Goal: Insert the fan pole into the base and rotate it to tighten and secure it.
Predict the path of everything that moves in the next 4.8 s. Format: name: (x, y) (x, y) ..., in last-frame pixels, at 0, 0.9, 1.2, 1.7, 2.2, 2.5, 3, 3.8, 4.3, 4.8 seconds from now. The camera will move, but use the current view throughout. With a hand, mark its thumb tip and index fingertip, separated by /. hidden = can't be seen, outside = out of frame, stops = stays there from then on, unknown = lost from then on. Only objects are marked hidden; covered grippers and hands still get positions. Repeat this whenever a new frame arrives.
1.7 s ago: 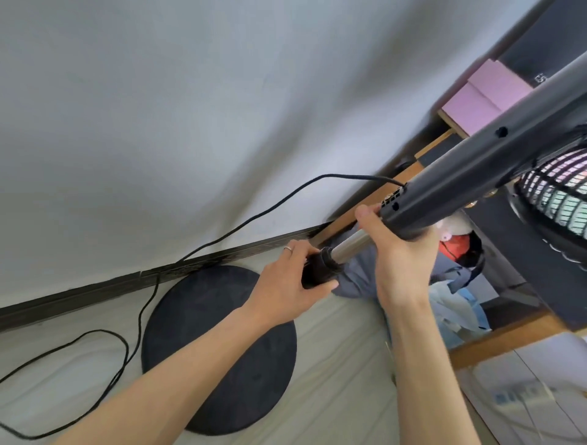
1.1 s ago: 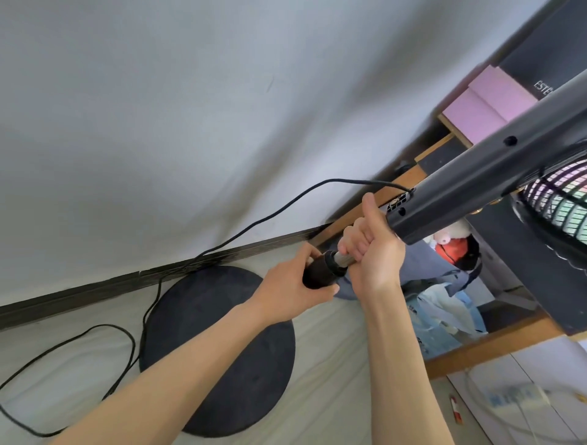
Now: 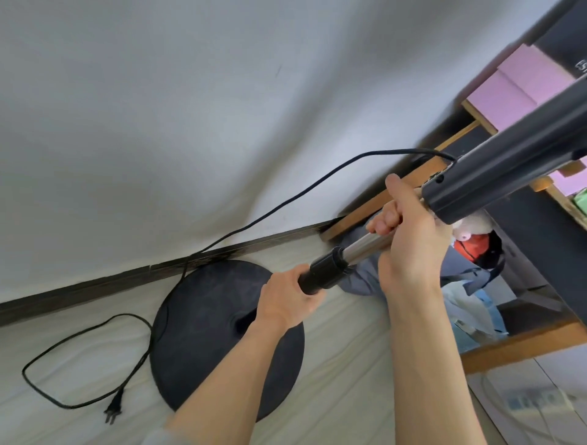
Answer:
black pedestal fan: (362, 248) (394, 223) (360, 251) (369, 248) (410, 219) (398, 223) (385, 234) stops
left hand: (323, 290)/(318, 275) (321, 288)/(317, 273) (322, 293)/(322, 279) (323, 291)/(320, 281) (324, 290)/(323, 278) (319, 290)/(316, 275) (303, 305)/(302, 296) stops
right hand: (385, 182)/(402, 213) (349, 211)/(369, 239) (380, 193)/(406, 227) (375, 195)/(394, 225) (362, 205)/(389, 240) (345, 230)/(348, 233) (323, 267)/(334, 248) (335, 271)/(337, 250) (342, 262)/(349, 256) (332, 258)/(346, 260)

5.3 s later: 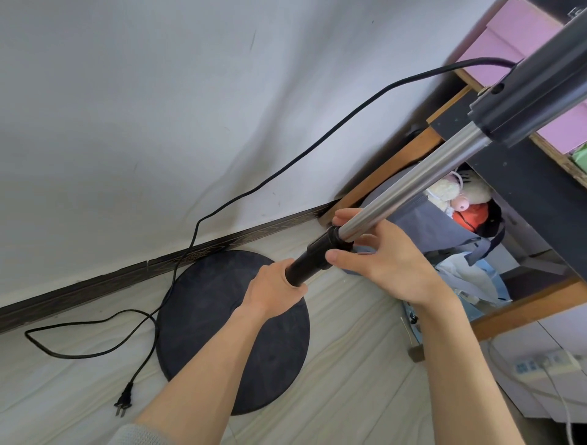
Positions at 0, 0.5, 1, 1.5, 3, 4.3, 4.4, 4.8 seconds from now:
right hand: (326, 251)/(333, 222) (321, 239)/(339, 238) (324, 238)/(340, 235) (322, 246)/(331, 227) (319, 253)/(334, 238) (321, 252)/(329, 224) (321, 251)/(329, 224) (308, 246)/(317, 228)

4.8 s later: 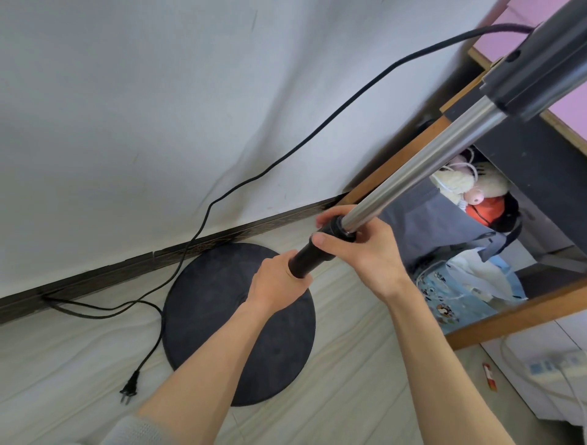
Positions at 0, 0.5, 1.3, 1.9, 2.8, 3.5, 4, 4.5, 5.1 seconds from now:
black pedestal fan: (379, 198) (376, 208) (374, 208) (373, 213) (372, 210) (370, 218) (378, 218) (380, 218) (383, 210)
left hand: (309, 276)/(307, 268) (300, 280)/(295, 274) (293, 287)/(289, 282) (292, 287)/(288, 284) (292, 284)/(284, 284) (293, 294)/(286, 291) (299, 284)/(300, 281) (299, 284)/(291, 284) (298, 284)/(293, 283)
right hand: (312, 238)/(322, 220) (300, 227)/(317, 229) (301, 243)/(317, 229) (300, 238)/(315, 229) (304, 231)/(318, 229) (324, 242)/(327, 233) (323, 210)/(325, 225) (314, 221)/(329, 229) (328, 205)/(324, 224)

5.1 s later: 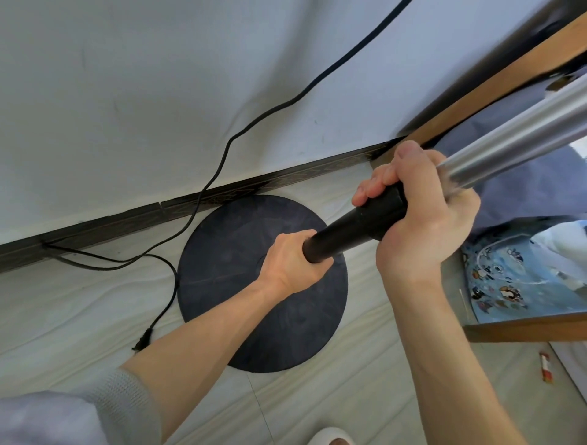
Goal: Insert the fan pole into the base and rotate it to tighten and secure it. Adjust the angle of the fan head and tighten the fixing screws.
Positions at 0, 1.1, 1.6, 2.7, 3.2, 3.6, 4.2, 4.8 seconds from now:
black pedestal fan: (472, 164) (506, 107) hidden hidden hidden hidden hidden hidden
left hand: (332, 257)/(325, 254) (271, 339)/(242, 311) unknown
right hand: (393, 152)/(387, 186) (423, 172)/(430, 219) unknown

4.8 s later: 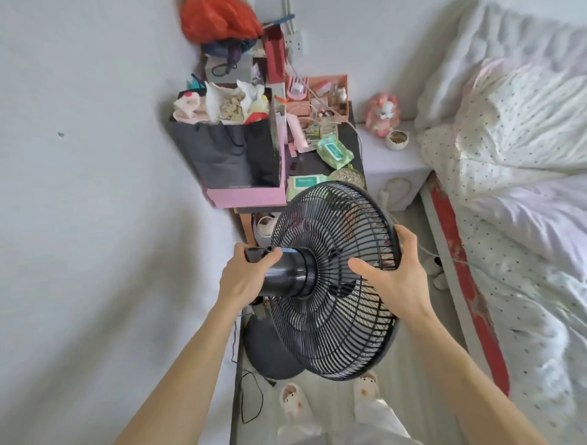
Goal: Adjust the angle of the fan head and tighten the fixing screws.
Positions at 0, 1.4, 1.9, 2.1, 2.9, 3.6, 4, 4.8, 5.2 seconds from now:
black pedestal fan: (298, 275) (298, 267) (305, 264) (306, 266) (299, 262) (278, 262) (301, 260) (335, 269) (307, 263)
black power cord with plug: (244, 376) (244, 376) (244, 376) (244, 376) (244, 376) (244, 376) (244, 376) (260, 384) (230, 394)
left hand: (280, 249)/(258, 254) (245, 246)/(237, 242) (245, 241)/(252, 243) (247, 242)/(253, 244) (236, 247)/(243, 247) (202, 262)/(216, 263) (221, 318)/(221, 308) (247, 328)/(248, 329) (234, 331)/(238, 338)
right hand: (352, 260)/(392, 226) (294, 242)/(340, 201) (301, 247)/(340, 207) (297, 248)/(333, 214) (274, 246)/(318, 202) (217, 309)/(230, 264) (205, 305)/(213, 244) (219, 307)/(219, 246) (209, 301)/(210, 236)

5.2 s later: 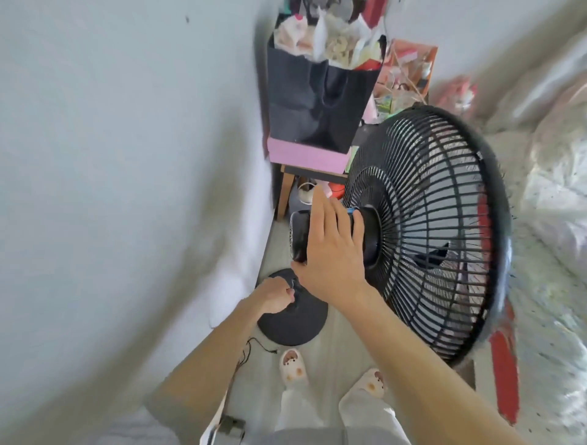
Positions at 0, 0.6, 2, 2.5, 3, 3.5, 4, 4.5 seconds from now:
black pedestal fan: (358, 240) (364, 253) (366, 245) (362, 251) (359, 244) (361, 242) (364, 248) (366, 251)
black power cord with plug: (248, 347) (279, 326) (299, 285) (309, 293) (306, 318) (232, 358) (249, 329) (280, 281)
left hand: (288, 291)/(288, 299) (309, 284)/(311, 302) (296, 224)/(304, 226) (299, 242)/(310, 245) (297, 262)/(307, 265) (313, 277)/(320, 285) (305, 290)/(309, 300) (322, 266)/(316, 277)
right hand: (297, 257)/(321, 187) (331, 259)/(336, 198) (329, 254)/(329, 206) (330, 269)/(329, 210) (320, 267)/(324, 210) (324, 265)/(327, 208) (338, 254)/(337, 208) (343, 240)/(351, 217)

